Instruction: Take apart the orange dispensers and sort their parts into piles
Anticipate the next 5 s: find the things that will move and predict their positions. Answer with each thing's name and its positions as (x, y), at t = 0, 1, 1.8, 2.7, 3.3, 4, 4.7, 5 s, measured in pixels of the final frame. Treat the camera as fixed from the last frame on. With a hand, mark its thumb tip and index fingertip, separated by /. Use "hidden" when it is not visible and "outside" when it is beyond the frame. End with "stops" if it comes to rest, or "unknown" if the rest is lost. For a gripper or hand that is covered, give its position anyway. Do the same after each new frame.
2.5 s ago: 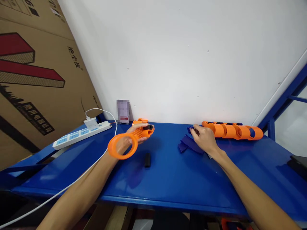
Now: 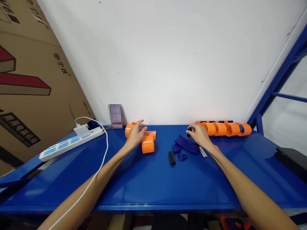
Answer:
orange tape dispenser: (149, 142) (158, 139) (169, 143) (141, 151) (145, 147) (151, 148) (152, 134) (142, 128)
black roller: (172, 158) (172, 158) (172, 158) (172, 158) (172, 158) (169, 158) (195, 135) (193, 134)
metal cutter blade: (151, 132) (158, 127) (180, 125) (173, 147) (203, 151) (204, 153) stops
left hand: (148, 127)/(146, 121) (161, 149)/(165, 130) (166, 157)/(181, 151) (155, 132)/(154, 137) (155, 130)/(152, 132) (158, 152)/(156, 141) (148, 142)/(157, 135) (142, 137)/(149, 128)
right hand: (187, 131)/(187, 130) (188, 135)/(186, 134) (181, 127)/(185, 130) (174, 154)/(186, 155) (205, 150)/(211, 150) (166, 160)/(173, 160) (195, 138)/(194, 136) (194, 137)/(193, 133)

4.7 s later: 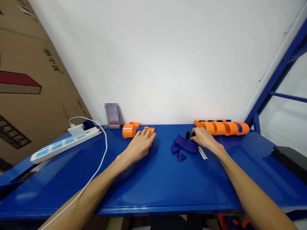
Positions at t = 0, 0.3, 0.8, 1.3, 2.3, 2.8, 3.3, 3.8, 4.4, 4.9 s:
orange tape dispenser: (150, 134) (140, 128) (141, 127) (138, 129) stops
orange tape dispenser: (205, 127) (205, 127) (204, 128) (201, 126) (154, 138) (168, 163) (165, 170) (166, 169) (154, 166) (151, 163)
black roller: hidden hidden hidden hidden (148, 121) (165, 134) (162, 138) stops
metal cutter blade: hidden hidden hidden hidden (147, 119) (165, 131) (162, 136) (161, 136) hidden hidden
blue plastic side plate: hidden hidden hidden hidden (157, 130) (169, 149) (165, 154) (165, 154) (167, 158) (160, 152)
left hand: (146, 142)/(155, 135) (140, 137)/(147, 128) (141, 135)/(146, 125) (157, 140)/(163, 136) (153, 131)/(154, 132) (167, 145)/(168, 138) (166, 140)/(164, 142) (166, 139)/(163, 142) (165, 141)/(167, 145) (163, 136)/(167, 144)
right hand: (193, 137)/(193, 135) (193, 136)/(192, 132) (210, 122)/(210, 120) (208, 123)/(206, 120) (162, 155)/(158, 154) (169, 140)/(172, 140) (169, 142)/(170, 144) (168, 142)/(169, 143) (165, 147)/(171, 143) (166, 148)/(172, 145)

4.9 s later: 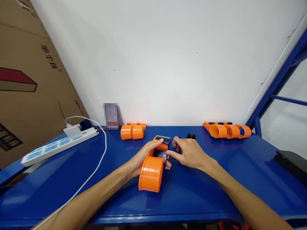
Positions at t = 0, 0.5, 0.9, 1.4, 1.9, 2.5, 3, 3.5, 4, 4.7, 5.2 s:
orange tape dispenser: (153, 169) (156, 167) (167, 167) (168, 167) (165, 145) (153, 162) (159, 173) (167, 174) (163, 174) (160, 160) (162, 167)
black roller: (164, 139) (164, 140) (161, 138) (161, 137) (150, 134) (154, 136) (163, 142) (164, 143) (164, 144) (160, 139) (161, 140)
blue plastic side plate: (161, 155) (168, 162) (167, 152) (180, 164) (181, 167) (188, 140) (188, 142) stops
small blue plastic clip: (170, 143) (169, 141) (169, 140) (169, 138) (150, 129) (160, 137) (172, 143) (170, 144) (177, 140) (187, 134) (177, 159)
left hand: (164, 139)/(168, 147) (165, 141)/(168, 147) (163, 139)/(164, 134) (166, 140)/(167, 138) (161, 136)/(159, 133) (158, 141)/(160, 143) (168, 147)/(165, 147) (166, 156)/(163, 150) (161, 157)/(161, 150) (163, 145)/(162, 144) (165, 141)/(163, 145)
right hand: (167, 152)/(174, 148) (167, 151)/(172, 151) (171, 147)/(172, 150) (171, 145)/(173, 152) (174, 139)/(176, 147) (188, 130)/(188, 130) (171, 145)/(169, 138) (169, 147)/(172, 147) (171, 146)/(172, 147) (186, 130)/(189, 136) (184, 147)/(180, 145)

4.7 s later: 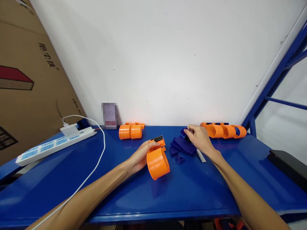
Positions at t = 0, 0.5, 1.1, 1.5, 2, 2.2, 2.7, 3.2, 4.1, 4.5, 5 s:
orange tape dispenser: (158, 160) (160, 166) (162, 167) (160, 163) (161, 166) (161, 165) (161, 166) (161, 167) (143, 169) (145, 156) (146, 152)
black roller: (158, 139) (159, 139) (168, 139) (187, 129) (195, 137) (195, 136) (191, 135) stops
metal cutter blade: hidden (159, 137) (159, 138) (158, 137) (159, 138) (159, 138) (160, 139) (161, 139) (171, 150) (186, 136) (189, 134)
small blue plastic clip: (184, 134) (175, 158) stops
left hand: (161, 144)/(160, 144) (163, 141)/(161, 144) (163, 140)/(163, 146) (161, 138)/(159, 146) (162, 140)/(160, 147) (162, 141)/(160, 147) (163, 141)/(162, 148) (163, 141)/(162, 148) (164, 142)/(163, 152) (154, 135)/(150, 139) (143, 167)/(156, 151)
right hand: (184, 130)/(186, 136) (182, 146)/(178, 145) (172, 142)/(170, 139) (188, 129)/(188, 128) (196, 139)/(194, 137) (196, 139)/(193, 136) (199, 138)/(191, 132) (199, 136)/(191, 127) (171, 151)/(181, 156) (186, 134)/(196, 139) (188, 131)/(198, 136)

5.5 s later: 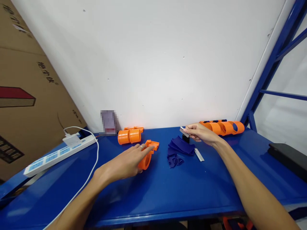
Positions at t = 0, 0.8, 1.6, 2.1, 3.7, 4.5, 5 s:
orange tape dispenser: (144, 146) (145, 135) stops
metal cutter blade: (184, 131) (184, 136) (199, 157) stops
blue plastic side plate: (183, 144) (183, 144) (183, 144) (183, 144) hidden (187, 148) (191, 140)
stack of blue plastic plates: (179, 148) (179, 148) (179, 148) (179, 148) hidden (186, 150) (190, 142)
right hand: (182, 130)/(192, 135) (183, 142)/(193, 143) (202, 144)/(208, 148) (213, 127)/(216, 125) (212, 127)/(213, 126) stops

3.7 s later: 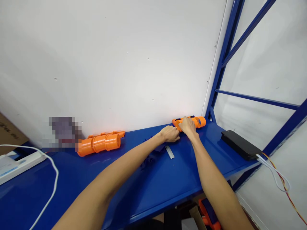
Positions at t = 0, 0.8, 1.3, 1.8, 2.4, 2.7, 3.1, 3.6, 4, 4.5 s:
orange tape dispenser: (178, 124) (178, 125) (178, 125) (177, 124) (153, 100) (109, 138) (110, 155) (114, 168) stops
blue plastic side plate: hidden (159, 146) (163, 138) stops
stack of blue plastic plates: hidden (158, 148) (162, 140) stops
small blue plastic clip: (148, 163) (148, 163) (148, 163) (155, 156) (152, 160) stops
small blue plastic clip: (144, 160) (144, 160) (144, 160) (155, 153) (153, 154) stops
blue plastic side plate: hidden hidden hidden hidden (157, 97) (132, 125) (134, 137) (133, 145) (134, 147) (134, 148)
left hand: (179, 137)/(176, 136) (152, 150)/(159, 141) (151, 140)/(157, 134) (155, 160)/(155, 150) (124, 141)/(122, 129) (115, 136)/(116, 131) (132, 144)/(125, 138) (127, 140)/(125, 138) (129, 140)/(128, 139) (128, 138)/(128, 142)
right hand: (181, 123)/(183, 122) (183, 124)/(183, 122) (182, 124)/(183, 122) (180, 122)/(182, 122) (160, 114)/(168, 120) (133, 148)/(133, 150) (134, 139)/(137, 138) (133, 145)/(137, 147) (139, 147)/(137, 149) (139, 146)/(137, 148)

